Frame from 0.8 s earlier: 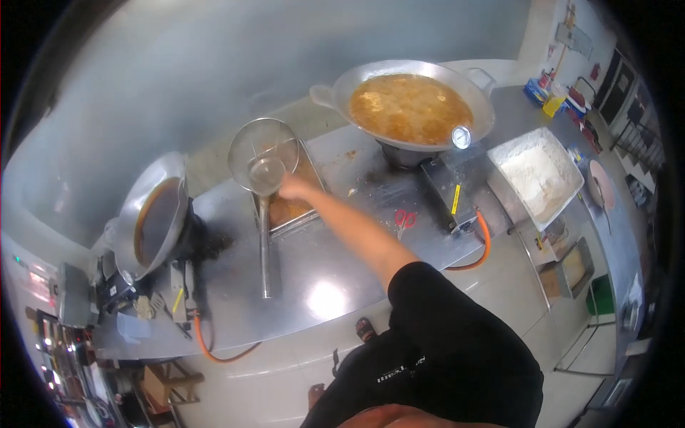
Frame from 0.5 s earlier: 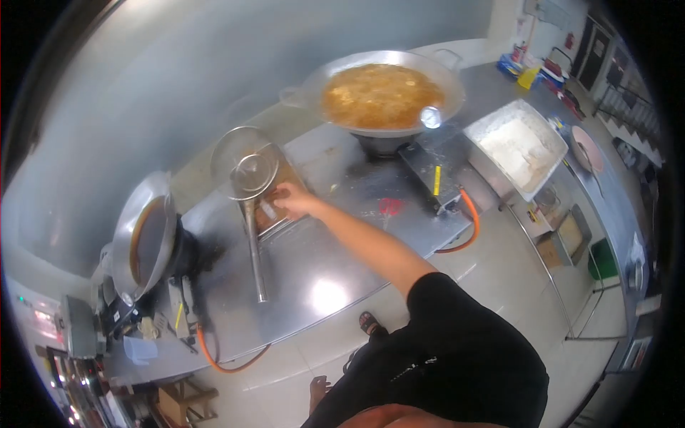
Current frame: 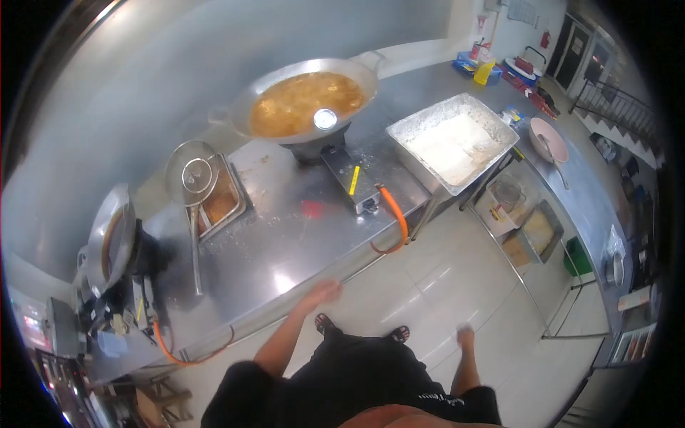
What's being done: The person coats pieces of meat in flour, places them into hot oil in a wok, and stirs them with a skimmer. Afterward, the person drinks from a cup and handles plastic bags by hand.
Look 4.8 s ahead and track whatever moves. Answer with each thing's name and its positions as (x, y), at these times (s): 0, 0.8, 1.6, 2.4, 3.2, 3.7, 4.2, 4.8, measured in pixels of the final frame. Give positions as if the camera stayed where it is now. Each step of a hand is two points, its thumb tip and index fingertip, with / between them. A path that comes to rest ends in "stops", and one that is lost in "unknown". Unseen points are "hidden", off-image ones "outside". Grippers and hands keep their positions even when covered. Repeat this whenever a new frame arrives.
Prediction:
clear plastic bag: (614, 242) (614, 242) (614, 242) (614, 242) (614, 242) (614, 242) (610, 239) (652, 213)
black gas burner knob: (370, 207) (370, 209) (371, 203) (414, 196) hidden hidden hidden hidden
left hand: (334, 283)/(340, 286) (365, 206)/(378, 205) (374, 206)/(379, 212) (452, 209)/(445, 210) (525, 274)/(523, 269) (630, 275)/(633, 266) (619, 261)/(620, 255) unknown
right hand: (454, 334)/(455, 333) (493, 332)/(492, 331) (502, 295)/(501, 295) (511, 353)/(509, 352) (533, 394)/(530, 395) (524, 406)/(520, 408) unknown

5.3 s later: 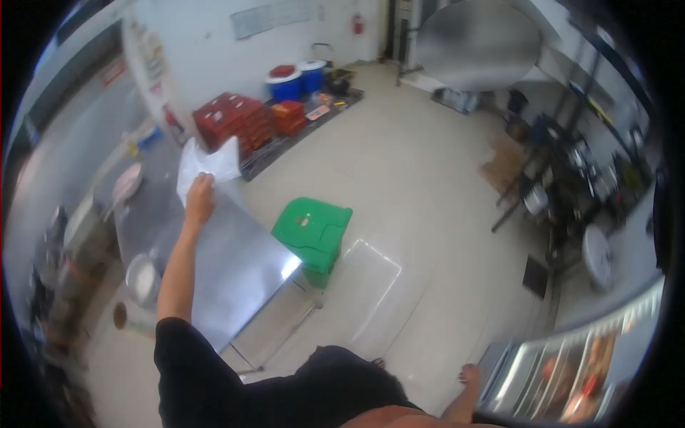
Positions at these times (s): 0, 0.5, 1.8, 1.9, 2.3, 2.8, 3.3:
clear plastic bag: (208, 166) (246, 170) (269, 161) (258, 160) (241, 170) (231, 162) (259, 185)
left hand: (207, 186)/(211, 180) (264, 171)/(264, 167) (285, 149)/(282, 147) (274, 147)/(271, 145) (254, 154)/(252, 153) (240, 144)/(238, 142) (261, 163)/(259, 163)
right hand: (463, 366)/(463, 367) (455, 239)/(454, 240) (337, 116)/(336, 119) (335, 118)/(335, 121) (290, 121)/(291, 122) (218, 149)/(217, 152) (240, 142)/(241, 142)

